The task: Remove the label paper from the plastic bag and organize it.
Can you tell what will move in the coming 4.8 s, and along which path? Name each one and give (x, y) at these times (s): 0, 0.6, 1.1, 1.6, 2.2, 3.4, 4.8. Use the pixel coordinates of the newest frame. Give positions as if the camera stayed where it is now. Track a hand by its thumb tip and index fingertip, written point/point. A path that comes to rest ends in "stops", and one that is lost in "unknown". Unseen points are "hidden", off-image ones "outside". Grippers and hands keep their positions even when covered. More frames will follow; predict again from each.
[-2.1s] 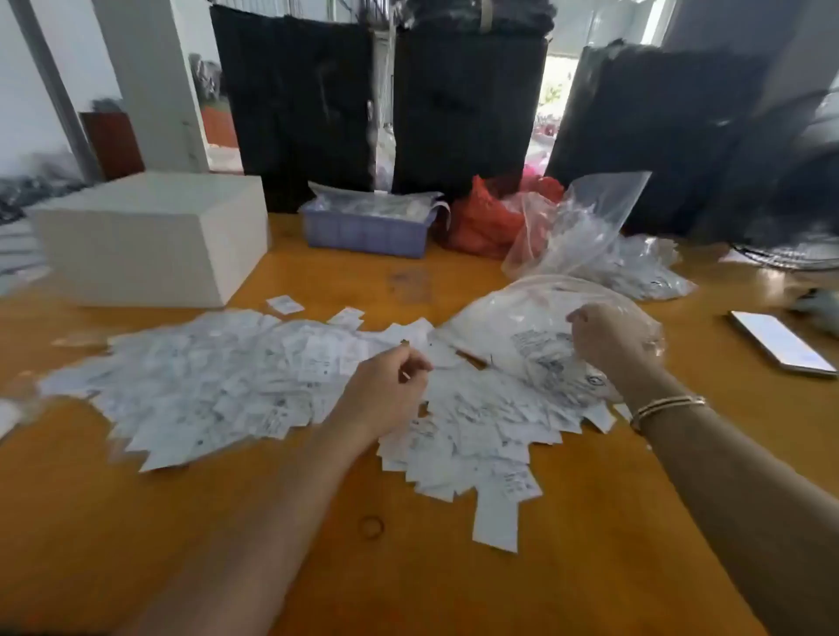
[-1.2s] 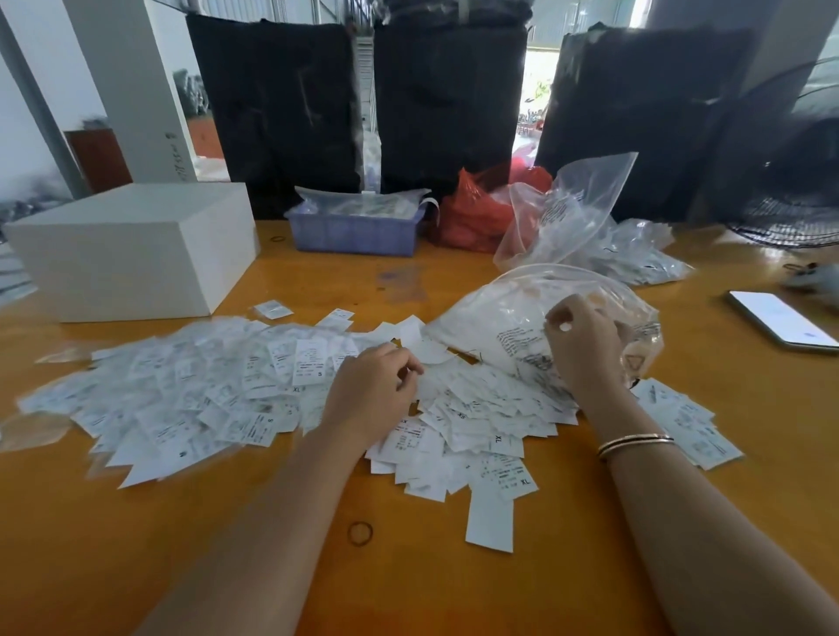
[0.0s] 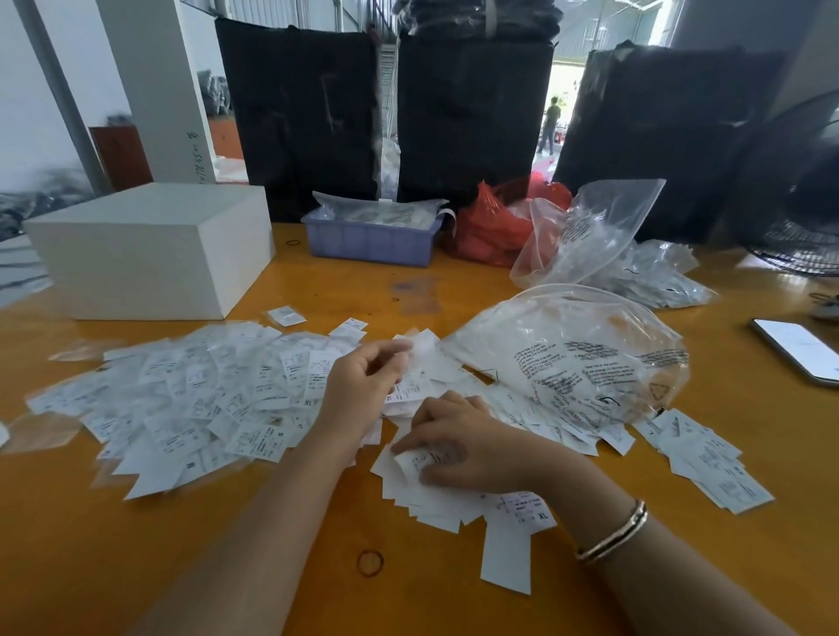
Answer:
white printed paper label: (426, 460) (470, 348) (464, 341) (453, 350) (464, 360) (467, 357) (449, 375)
small clear plastic sleeve: (405, 358) (429, 349) (446, 374) (448, 376) (440, 369) (449, 375) (442, 380)
left hand: (404, 351)/(411, 342) (433, 344)/(429, 338) (448, 377)/(444, 374) (449, 377)/(441, 376) (436, 353)/(446, 376) (446, 376)/(448, 374) (453, 375)/(449, 387)
right hand: (414, 463)/(387, 439) (482, 348)/(493, 346) (474, 341)/(486, 341) (465, 349)/(475, 347) (467, 361)/(460, 352) (468, 358)/(466, 354) (463, 374)/(434, 342)

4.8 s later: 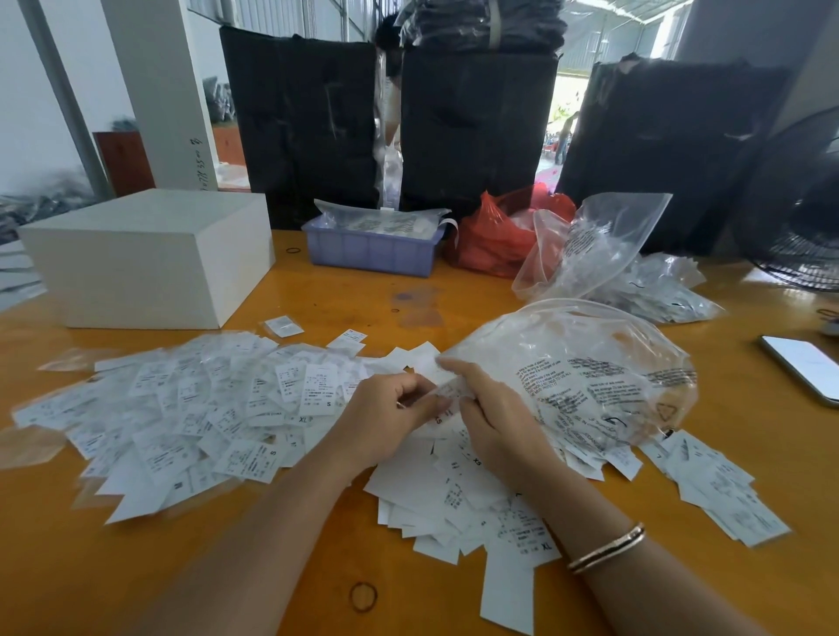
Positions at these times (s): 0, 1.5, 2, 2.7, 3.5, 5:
large clear plastic bag with printed warnings: (582, 370) (570, 360) (606, 349) stops
small clear plastic sleeve: hidden hidden (518, 353) (457, 379) (460, 389) (426, 389)
left hand: (453, 393)/(449, 406) (329, 357)/(329, 325) (413, 395)/(420, 370) (379, 380)/(397, 364) (369, 363)/(375, 351) (425, 385)/(427, 391)
right hand: (464, 392)/(435, 359) (569, 371)/(560, 372) (513, 352)/(510, 352) (469, 380)/(457, 369) (469, 380)/(467, 385) (483, 362)/(471, 344)

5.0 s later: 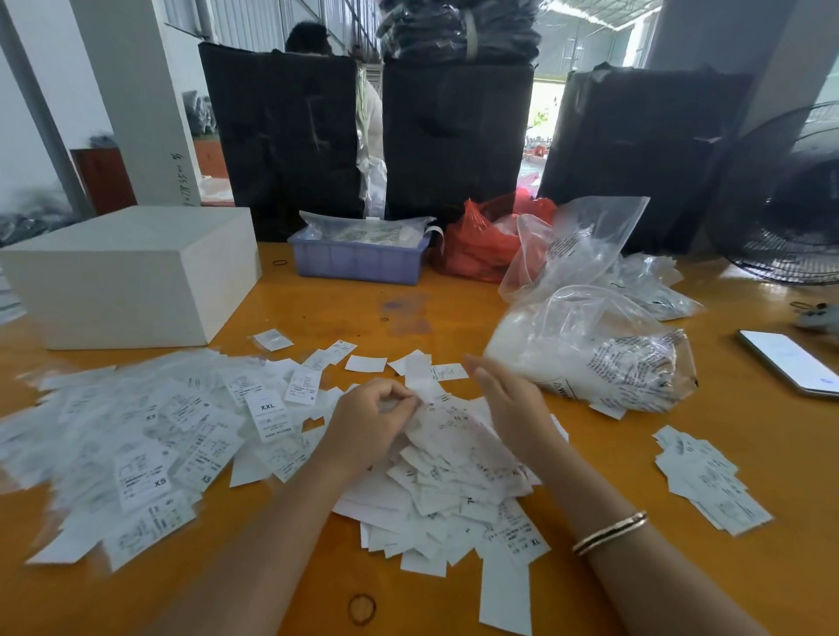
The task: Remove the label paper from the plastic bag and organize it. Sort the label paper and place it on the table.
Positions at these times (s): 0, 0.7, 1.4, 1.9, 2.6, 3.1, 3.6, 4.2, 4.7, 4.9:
white printed paper label: hidden hidden hidden hidden (429, 386) (435, 392) (428, 381) (462, 370) (449, 389) (448, 394)
small clear plastic sleeve: (417, 397) (406, 387) (411, 389) (409, 393) (421, 405) (419, 404) (397, 382) (420, 391) stops
left hand: (416, 393)/(418, 398) (400, 381)/(399, 378) (410, 382)/(412, 387) (395, 396)/(408, 380) (428, 408)/(429, 397) (424, 401)/(422, 397) (391, 376)/(395, 369) (420, 386)/(417, 380) (417, 381)/(414, 379) (415, 378)/(416, 380)
right hand: (472, 368)/(460, 350) (456, 403)/(444, 388) (443, 398)/(436, 406) (479, 389)/(462, 358) (433, 393)/(427, 371) (445, 388)/(440, 380) (449, 379)/(444, 367) (467, 372)/(472, 354) (450, 390)/(449, 366) (448, 395)/(441, 364)

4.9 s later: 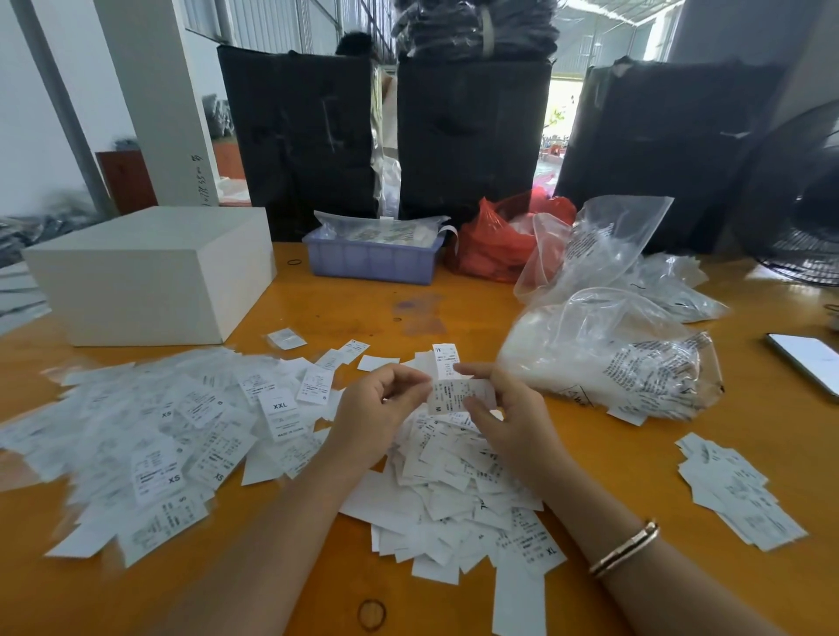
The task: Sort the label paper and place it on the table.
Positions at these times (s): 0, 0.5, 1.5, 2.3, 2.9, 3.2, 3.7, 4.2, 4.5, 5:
large clear plastic bag with printed warnings: (610, 353) (610, 353) (610, 353) (555, 374) (569, 366) (567, 368) (568, 371) (565, 372) (567, 373) (543, 358)
white printed paper label: (461, 396) (462, 398) (318, 379) hidden hidden hidden hidden hidden hidden hidden
small clear plastic sleeve: (433, 391) (432, 393) (318, 379) hidden hidden hidden hidden hidden hidden hidden
left hand: (428, 379)/(429, 381) (425, 378)/(424, 381) (384, 377)/(387, 374) (439, 408)/(440, 404) (459, 428)/(460, 417) (455, 428)/(459, 415) (455, 430)/(457, 417) (498, 416)/(507, 389) (478, 394)/(504, 380) (482, 389)/(523, 365)
right hand: (462, 397)/(454, 366) (463, 393)/(454, 377) (489, 393)/(484, 382) (480, 359)/(458, 359) (499, 379)/(494, 381) (506, 357)/(503, 350) (536, 382)/(526, 382) (535, 372)/(521, 352) (534, 358)/(528, 354) (518, 380)/(517, 390)

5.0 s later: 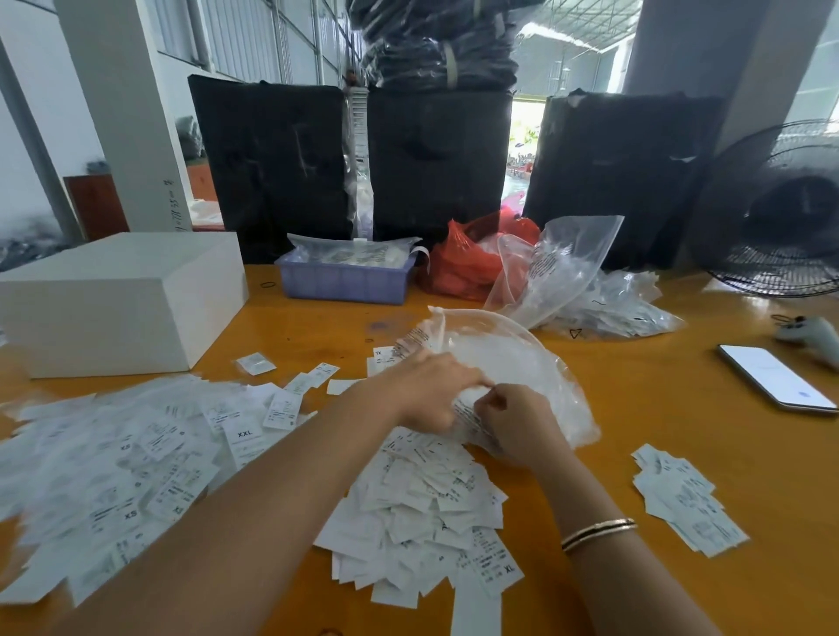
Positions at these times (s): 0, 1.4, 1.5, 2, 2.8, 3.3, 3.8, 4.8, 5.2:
small clear plastic sleeve: hidden (409, 398) (394, 411) (382, 419) (368, 420) (360, 401) (368, 406) (384, 430) (387, 428)
left hand: (446, 409)/(485, 384) (397, 392)/(399, 395) (372, 402)/(373, 400) (375, 404)/(380, 404) (355, 414)/(359, 392) (353, 393)/(356, 375) (358, 396)/(365, 390) (394, 428)/(387, 429) (390, 425)/(389, 420)
right hand: (482, 399)/(481, 409) (429, 402)/(427, 379) (421, 413)/(413, 403) (389, 424)/(387, 431) (422, 407)/(405, 406) (419, 421)/(393, 420) (417, 408)/(390, 402) (417, 399)/(405, 392) (409, 408)/(396, 402)

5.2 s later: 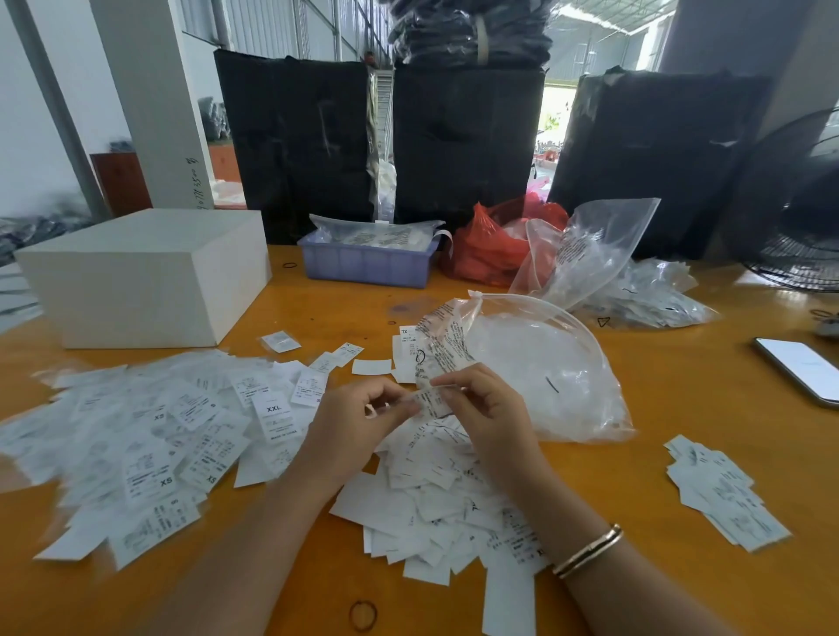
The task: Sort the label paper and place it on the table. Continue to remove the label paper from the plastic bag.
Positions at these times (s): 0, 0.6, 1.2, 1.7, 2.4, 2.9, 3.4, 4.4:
white printed paper label: (434, 401) (442, 384) (446, 382) (432, 395) (308, 376) (282, 422) stops
small clear plastic sleeve: (422, 405) (421, 404) (420, 399) (425, 398) (308, 376) (282, 422) stops
left hand: (423, 403)/(421, 399) (420, 404)/(419, 398) (416, 398)/(417, 396) (424, 399)/(423, 395) (316, 370)/(303, 347) (385, 395)/(395, 385) (431, 429)/(443, 420) (414, 396)/(411, 401)
right hand: (440, 388)/(429, 381) (446, 381)/(442, 370) (451, 377)/(448, 366) (423, 401)/(417, 349) (519, 387)/(508, 355) (512, 387)/(502, 390) (500, 362)/(500, 366) (447, 403)/(440, 401)

